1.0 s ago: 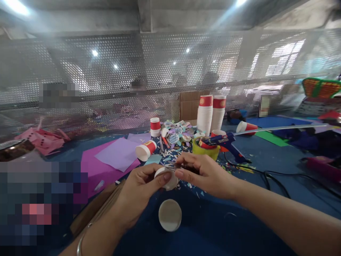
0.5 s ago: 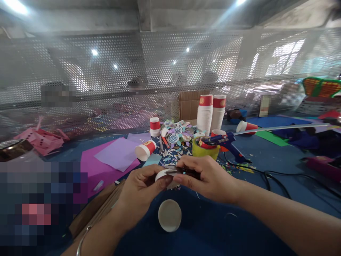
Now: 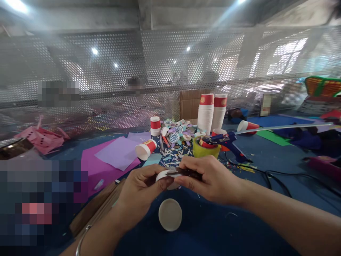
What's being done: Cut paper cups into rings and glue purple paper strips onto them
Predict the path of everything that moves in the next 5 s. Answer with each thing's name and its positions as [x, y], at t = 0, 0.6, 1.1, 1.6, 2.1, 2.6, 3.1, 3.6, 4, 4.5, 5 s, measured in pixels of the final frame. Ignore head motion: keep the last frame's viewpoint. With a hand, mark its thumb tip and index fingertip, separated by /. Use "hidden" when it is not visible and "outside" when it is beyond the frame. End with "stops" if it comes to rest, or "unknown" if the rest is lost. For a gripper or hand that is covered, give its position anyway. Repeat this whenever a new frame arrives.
small white paper cup bottom: [167, 178] [167, 179] [167, 178] [167, 180] [166, 181] [158, 178] [163, 192] [163, 193] [161, 200] [161, 195] [164, 198]
small metal snips: [181, 172] [181, 172] [181, 171] [181, 172] [180, 171] [178, 172] [180, 175] [178, 180] [177, 190] [180, 178] [178, 181]
left hand: [174, 179]/[175, 180] [174, 179]/[174, 184] [171, 176]/[172, 179] [173, 178]/[172, 184] [173, 178]/[170, 185] [168, 170]/[166, 174] [176, 184]/[171, 187] [178, 185]/[172, 183] [180, 195]/[179, 190] [179, 193]/[175, 187] [179, 189]/[178, 192]
right hand: [176, 181]/[188, 180] [175, 179]/[191, 182] [175, 177]/[185, 181] [175, 179]/[188, 183] [174, 178]/[189, 184] [171, 185]/[181, 182] [175, 183]/[178, 185] [179, 187]/[183, 189] [178, 204]/[180, 204] [176, 188]/[180, 189] [180, 192]/[179, 189]

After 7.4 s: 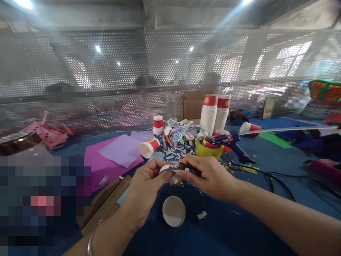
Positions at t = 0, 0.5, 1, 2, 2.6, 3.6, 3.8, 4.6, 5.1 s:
small white paper cup bottom: [170, 174] [171, 175] [169, 173] [158, 169] hidden hidden hidden hidden hidden
white paper cup bottom: [174, 211] [174, 211] [174, 211] [174, 211] [176, 173] [173, 171] [173, 171] [170, 163] [164, 159]
small metal snips: [184, 167] [185, 168] [192, 160] [185, 185] [189, 165] [190, 164] [191, 165] [192, 154] [180, 166]
left hand: [175, 168]/[173, 169] [178, 169]/[174, 173] [174, 164]/[172, 167] [163, 159]/[161, 158] [168, 162]/[173, 156] [177, 174]/[177, 156] [178, 171]/[180, 158] [177, 167]/[171, 154] [173, 166]/[166, 150]
right hand: [178, 173]/[183, 174] [180, 173]/[191, 177] [183, 160]/[196, 167] [179, 194]/[188, 192] [186, 170]/[189, 170] [184, 168]/[182, 163] [182, 168]/[179, 163] [185, 158]/[185, 156] [178, 167]/[182, 174]

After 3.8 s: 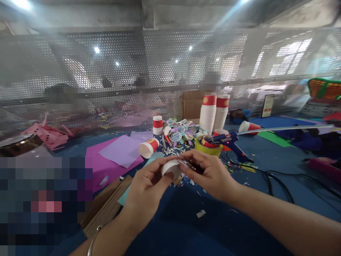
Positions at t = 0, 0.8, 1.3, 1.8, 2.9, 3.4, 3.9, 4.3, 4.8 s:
white paper cup bottom: [172, 171] [170, 163] [164, 159] [164, 160] [163, 161] [163, 162] [162, 160] [164, 162] [166, 165]
small metal snips: [189, 165] [190, 154] [179, 166] [177, 168] [178, 170] [178, 170] [179, 168] [182, 166] [182, 166]
left hand: [177, 171]/[178, 158] [175, 167]/[170, 154] [172, 166]/[165, 150] [168, 168]/[168, 153] [169, 169]/[168, 155] [171, 169]/[169, 155] [166, 168]/[166, 154] [168, 169]/[170, 156] [169, 172]/[173, 158]
right hand: [180, 168]/[178, 163] [183, 158]/[183, 157] [176, 167]/[181, 173] [176, 170]/[178, 179] [175, 171]/[178, 181] [175, 173]/[180, 183] [176, 172]/[183, 181] [177, 168]/[190, 175] [179, 167]/[192, 177]

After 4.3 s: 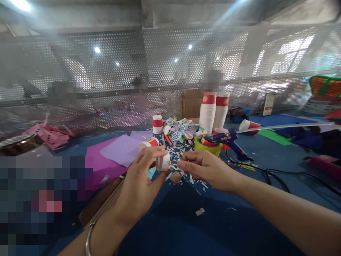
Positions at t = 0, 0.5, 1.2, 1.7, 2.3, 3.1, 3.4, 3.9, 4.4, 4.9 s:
white paper cup bottom: [163, 161] [165, 163] [168, 180] [171, 186] [171, 177] [168, 173] [169, 174] [168, 174] [168, 172] [171, 174]
small metal snips: [180, 164] [181, 165] [185, 165] [188, 164] [187, 163] [183, 168] [183, 167] [182, 166] [189, 157] [186, 163]
left hand: [167, 168]/[168, 155] [168, 170]/[171, 156] [177, 174]/[175, 178] [185, 181]/[183, 184] [178, 170]/[178, 175] [174, 172]/[175, 174] [175, 172]/[174, 177] [176, 171]/[171, 179] [174, 166]/[173, 172] [175, 167]/[170, 170]
right hand: [175, 166]/[188, 173] [177, 166]/[190, 175] [176, 175]/[182, 172] [175, 177]/[182, 175] [178, 166]/[179, 166] [179, 177]/[184, 174] [180, 175]/[187, 176] [178, 171]/[185, 178] [180, 155]/[187, 163] [174, 171]/[179, 169]

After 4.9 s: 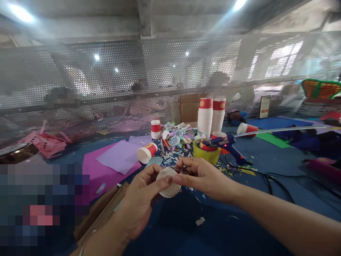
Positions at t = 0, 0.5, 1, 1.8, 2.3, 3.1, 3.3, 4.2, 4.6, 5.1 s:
white paper cup bottom: [169, 183] [169, 181] [163, 181] [161, 187] [159, 188] [164, 196] [165, 189] [171, 175] [171, 181] [172, 190]
small metal snips: [184, 171] [185, 170] [181, 169] [176, 174] [177, 175] [184, 168] [184, 171] [187, 166] [189, 171] [188, 173]
left hand: [173, 175]/[168, 178] [174, 176]/[173, 174] [170, 172]/[172, 178] [170, 174]/[169, 186] [171, 178]/[168, 188] [175, 184]/[171, 195] [174, 177]/[171, 185] [173, 175]/[165, 166] [178, 185]/[169, 179] [177, 203]/[167, 196]
right hand: [171, 180]/[177, 177] [171, 179]/[176, 178] [174, 172]/[180, 180] [174, 178]/[180, 188] [173, 179]/[178, 190] [174, 171]/[183, 178] [171, 180]/[179, 179] [174, 176]/[178, 173] [174, 184]/[179, 178] [177, 186]/[176, 180]

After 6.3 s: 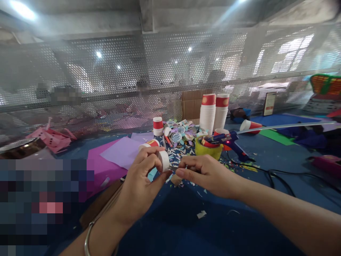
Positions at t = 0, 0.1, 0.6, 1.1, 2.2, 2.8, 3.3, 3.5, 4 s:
white paper cup bottom: [164, 161] [163, 162] [164, 162] [164, 162] [167, 165] [169, 184] [169, 188] [169, 189] [172, 184]
small metal snips: [181, 169] [181, 169] [182, 170] [184, 167] [185, 167] [184, 169] [184, 173] [183, 172] [189, 166]
left hand: [170, 171]/[165, 176] [170, 171]/[164, 177] [165, 169]/[163, 176] [168, 171]/[162, 178] [166, 173]/[165, 180] [171, 173]/[171, 178] [178, 179]/[175, 189] [181, 181]/[179, 189] [180, 175]/[178, 180]
right hand: [175, 173]/[179, 182] [175, 173]/[179, 183] [176, 173]/[182, 184] [176, 170]/[188, 179] [178, 172]/[196, 178] [174, 180]/[183, 177] [175, 184]/[182, 191] [177, 184]/[185, 190] [179, 175]/[186, 179]

